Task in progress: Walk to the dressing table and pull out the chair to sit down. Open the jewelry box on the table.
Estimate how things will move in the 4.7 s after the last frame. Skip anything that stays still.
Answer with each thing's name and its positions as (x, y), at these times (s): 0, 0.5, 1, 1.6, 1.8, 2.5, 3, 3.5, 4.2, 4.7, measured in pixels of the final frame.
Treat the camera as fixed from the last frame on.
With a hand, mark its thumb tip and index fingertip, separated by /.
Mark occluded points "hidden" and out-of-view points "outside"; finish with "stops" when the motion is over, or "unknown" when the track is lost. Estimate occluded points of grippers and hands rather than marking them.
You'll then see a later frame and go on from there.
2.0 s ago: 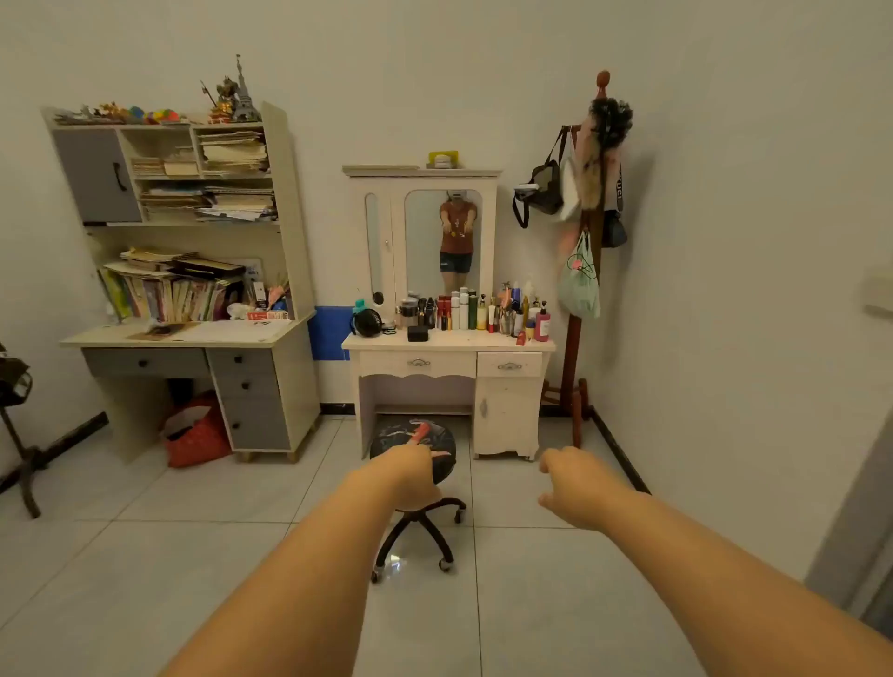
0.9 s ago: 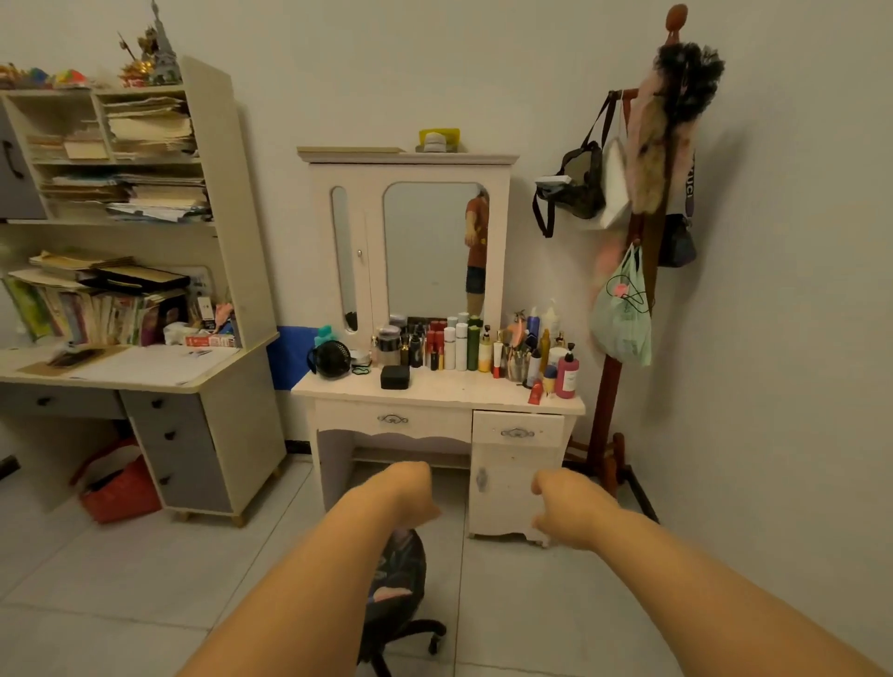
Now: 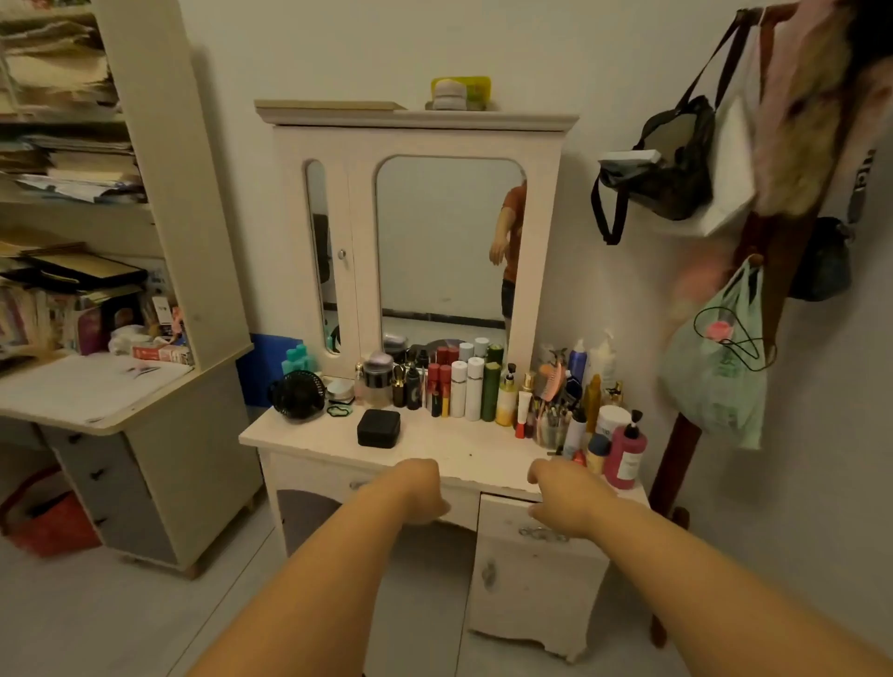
left hand: (449, 498)/(436, 473) (449, 404)/(430, 402) (437, 351)/(430, 351) (407, 323)/(406, 324) (408, 326)/(405, 328) (407, 324)/(405, 324) (392, 336)/(395, 334) (391, 363)/(396, 361) (381, 410)/(385, 424) (381, 422)/(385, 415)
right hand: (530, 503)/(527, 476) (489, 403)/(491, 391) (474, 357)/(465, 347) (429, 322)/(430, 318) (427, 322)/(426, 318) (428, 322)/(429, 318) (407, 329)/(411, 324) (394, 367)/(396, 360) (384, 413)/(385, 437) (386, 414)/(389, 425)

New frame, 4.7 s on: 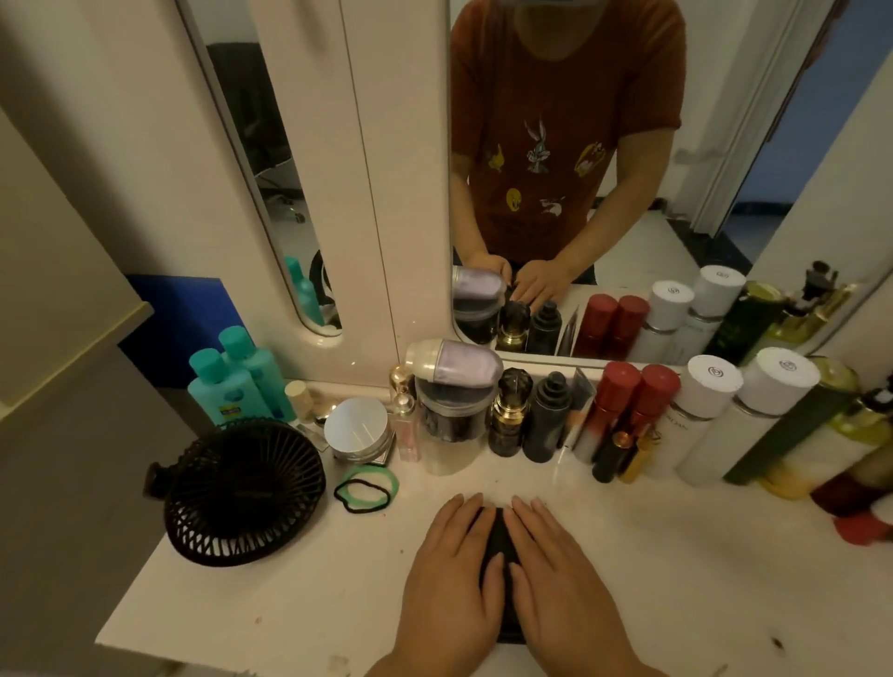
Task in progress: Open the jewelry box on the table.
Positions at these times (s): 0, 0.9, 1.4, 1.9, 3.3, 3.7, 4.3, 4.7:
black zippered jewelry box: (501, 579) (515, 582) (518, 579) (504, 566) (518, 565) (519, 568) (520, 573) (525, 576)
left hand: (498, 559)/(495, 514) (509, 563)/(504, 494) (515, 548)/(502, 486) (441, 528)/(465, 503) (552, 609)/(524, 506) (557, 638)/(525, 506) (559, 639)/(526, 509) (551, 605)/(524, 511)
right hand: (513, 542)/(505, 531) (517, 560)/(516, 497) (512, 568)/(523, 499) (520, 561)/(519, 500) (563, 537)/(531, 513) (553, 508)/(540, 496) (583, 540)/(565, 528) (589, 643)/(572, 619)

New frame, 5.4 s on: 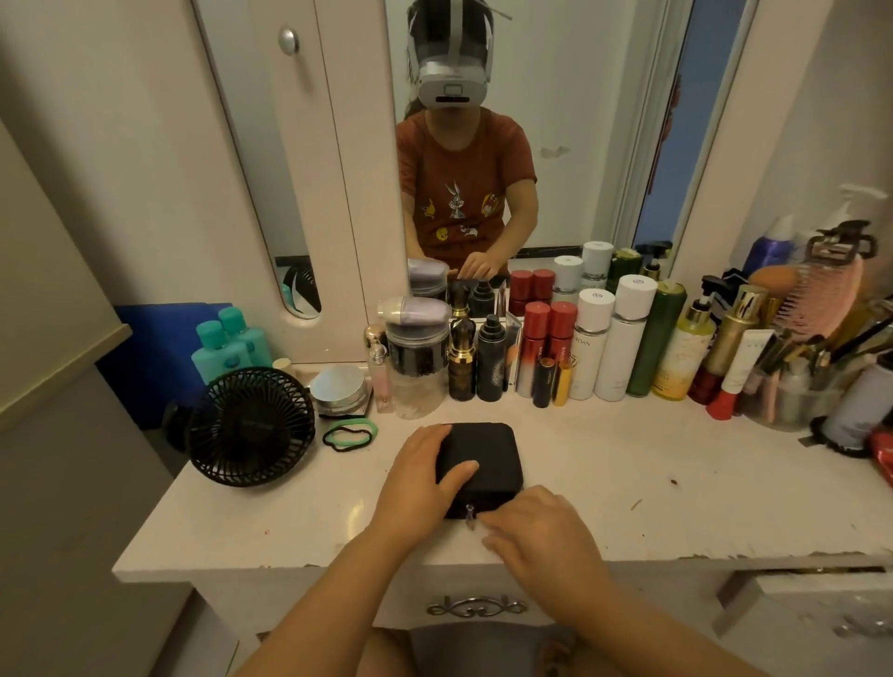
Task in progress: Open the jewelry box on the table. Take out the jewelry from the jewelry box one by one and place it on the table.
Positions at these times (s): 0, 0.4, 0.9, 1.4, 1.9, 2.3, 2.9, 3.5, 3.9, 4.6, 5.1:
black zippered jewelry box: (479, 469) (471, 470) (472, 470) (472, 469) (471, 469) (471, 470) (470, 467) (474, 458) (475, 440) stops
left hand: (474, 454)/(453, 417) (498, 529)/(441, 518) (477, 539)/(452, 533) (452, 518)/(449, 529) (414, 499)/(411, 502) (421, 425)/(419, 434) (432, 427)/(434, 399) (483, 487)/(437, 408) (484, 494)/(439, 395) (488, 501)/(449, 399) (490, 502)/(446, 406)
right hand: (480, 548)/(477, 545) (474, 489)/(453, 435) (475, 491)/(451, 439) (474, 490)/(452, 439) (477, 490)/(451, 439) (477, 489)/(449, 440) (473, 504)/(447, 440) (476, 408)/(461, 380) (485, 362)/(474, 351) (500, 407)/(503, 354) (499, 420)/(497, 370)

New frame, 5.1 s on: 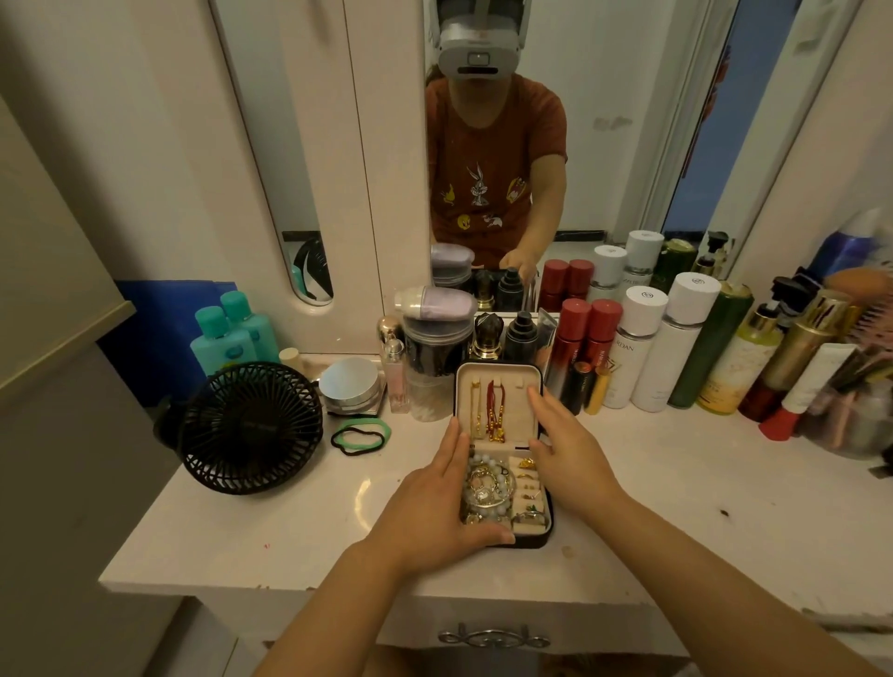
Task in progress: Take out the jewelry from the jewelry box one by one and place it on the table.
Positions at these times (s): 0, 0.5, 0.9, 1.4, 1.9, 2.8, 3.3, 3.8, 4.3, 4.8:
red cord bracelet with gold charm: (495, 410) (495, 410) (495, 410) (490, 410) (488, 408) (481, 408) (482, 407) (478, 405) (492, 415) (580, 478)
right hand: (528, 432)/(527, 375) (525, 443)/(520, 377) (528, 441)/(515, 380) (492, 399)/(499, 392) (501, 381)/(501, 386) (483, 371)/(485, 373) (500, 371)/(496, 361) (495, 369)/(483, 390) (508, 390)/(500, 394) (577, 438)/(572, 445)

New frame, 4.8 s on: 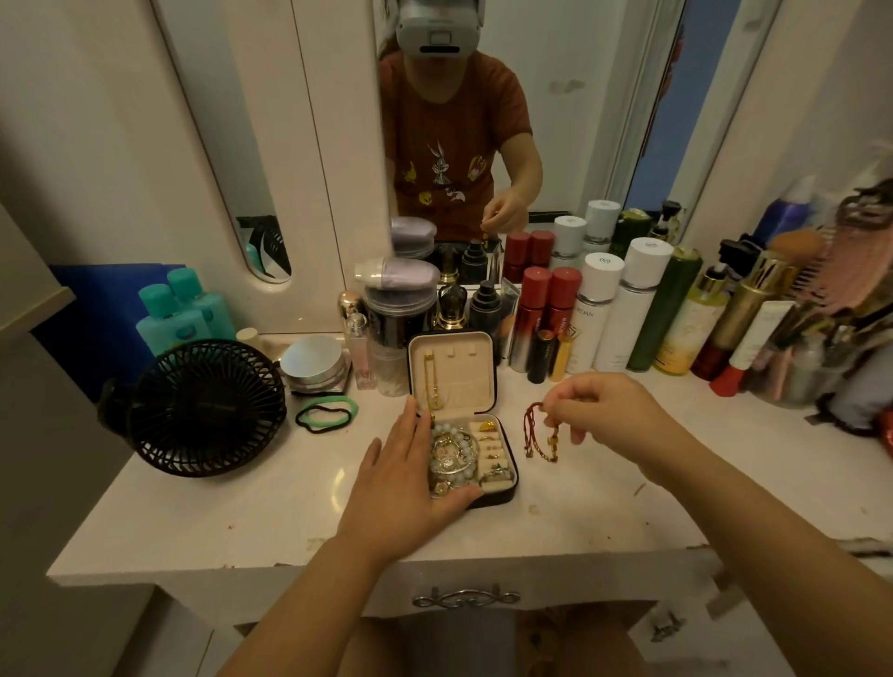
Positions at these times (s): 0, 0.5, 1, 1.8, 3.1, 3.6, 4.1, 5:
red cord bracelet with gold charm: (540, 431) (534, 440) (501, 432) stops
right hand: (540, 399)/(535, 406) (538, 414)/(536, 419) (516, 392)/(512, 383) (447, 363)/(440, 378) (428, 365)/(419, 374) (417, 358)/(425, 361) (439, 344)/(445, 345) (436, 348)/(448, 353)

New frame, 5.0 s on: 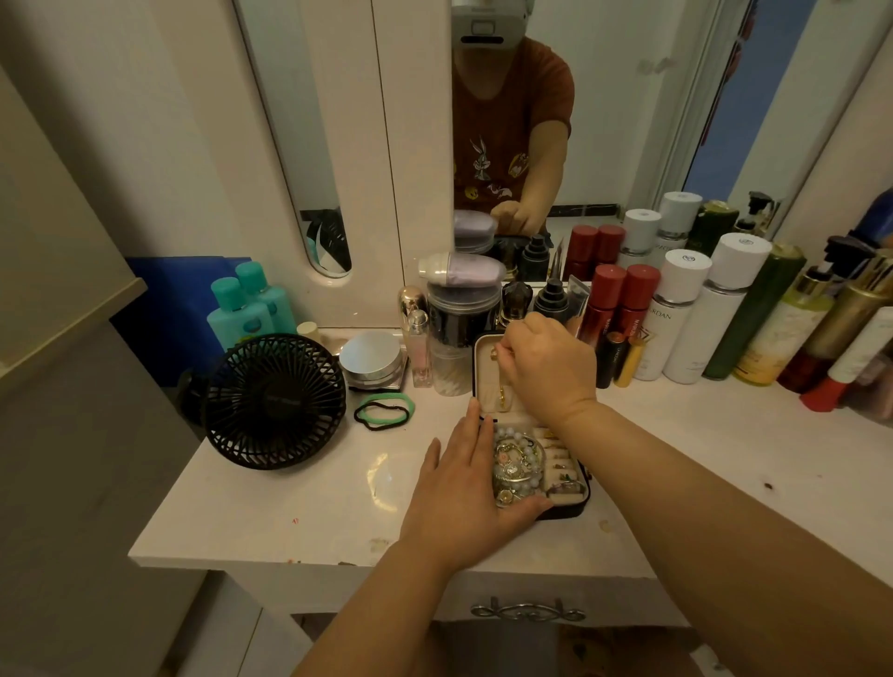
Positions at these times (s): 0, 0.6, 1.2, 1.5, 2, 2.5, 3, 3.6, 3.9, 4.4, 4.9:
gold pendant necklace: (501, 384) (500, 382) (500, 387) (501, 382) (500, 385) (496, 383) (492, 367) (494, 381) (497, 384) stops
right hand: (500, 348)/(513, 354) (509, 345)/(519, 358) (487, 362)/(489, 364) (486, 347)/(481, 354) (506, 380)/(499, 388) (503, 367)/(494, 354) (494, 363)/(497, 370) (493, 375)/(487, 384) (490, 376)/(490, 389) (501, 340)/(492, 345) (513, 375)/(515, 393)

